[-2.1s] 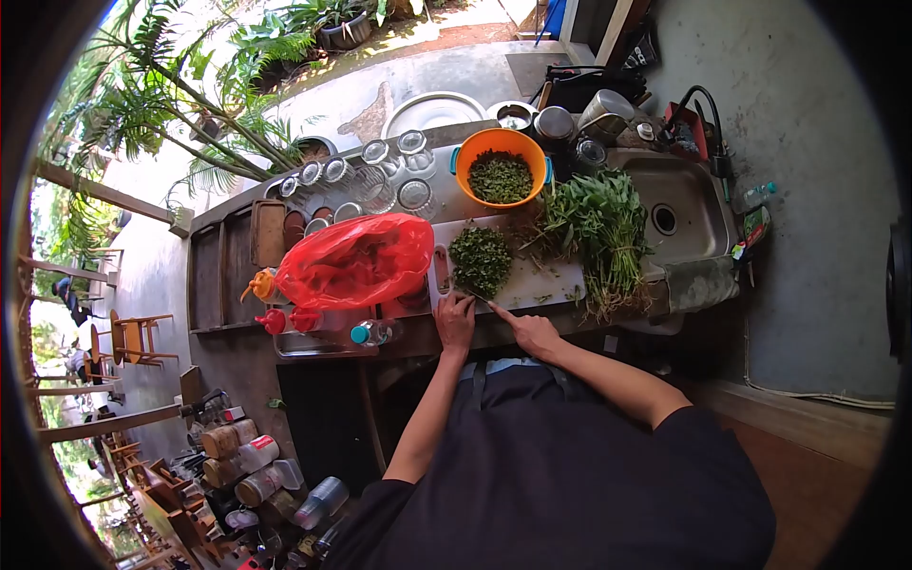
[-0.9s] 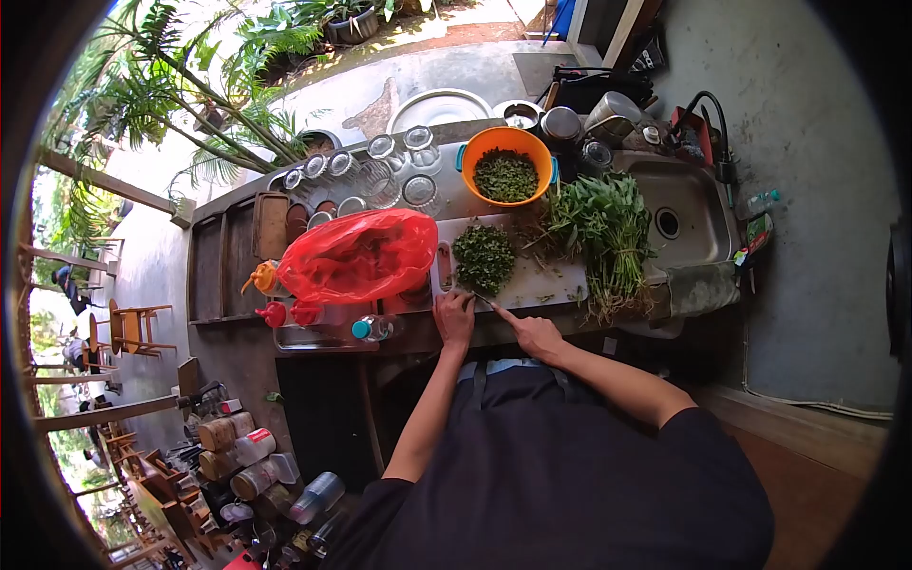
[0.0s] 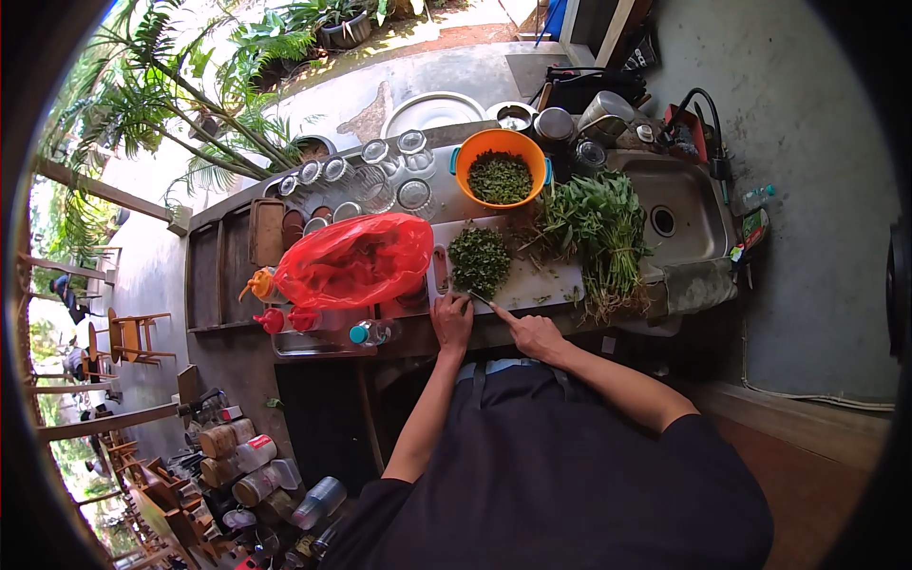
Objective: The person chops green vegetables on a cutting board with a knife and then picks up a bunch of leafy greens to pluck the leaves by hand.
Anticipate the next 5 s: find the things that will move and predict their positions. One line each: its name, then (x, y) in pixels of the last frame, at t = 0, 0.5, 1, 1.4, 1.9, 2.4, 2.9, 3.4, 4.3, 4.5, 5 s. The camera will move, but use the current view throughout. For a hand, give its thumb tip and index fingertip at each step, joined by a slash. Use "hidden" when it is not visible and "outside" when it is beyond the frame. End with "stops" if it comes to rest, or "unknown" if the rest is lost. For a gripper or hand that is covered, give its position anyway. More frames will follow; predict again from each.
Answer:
right hand: (516, 327)/(495, 298) (513, 325)/(488, 297) (521, 325)/(498, 299) (516, 328)/(496, 298) (516, 327)/(490, 299) (527, 330)/(500, 302) (518, 330)/(494, 304) (522, 329)/(498, 302) (515, 326)/(489, 301) (521, 329)/(496, 305) (518, 310)/(517, 299)

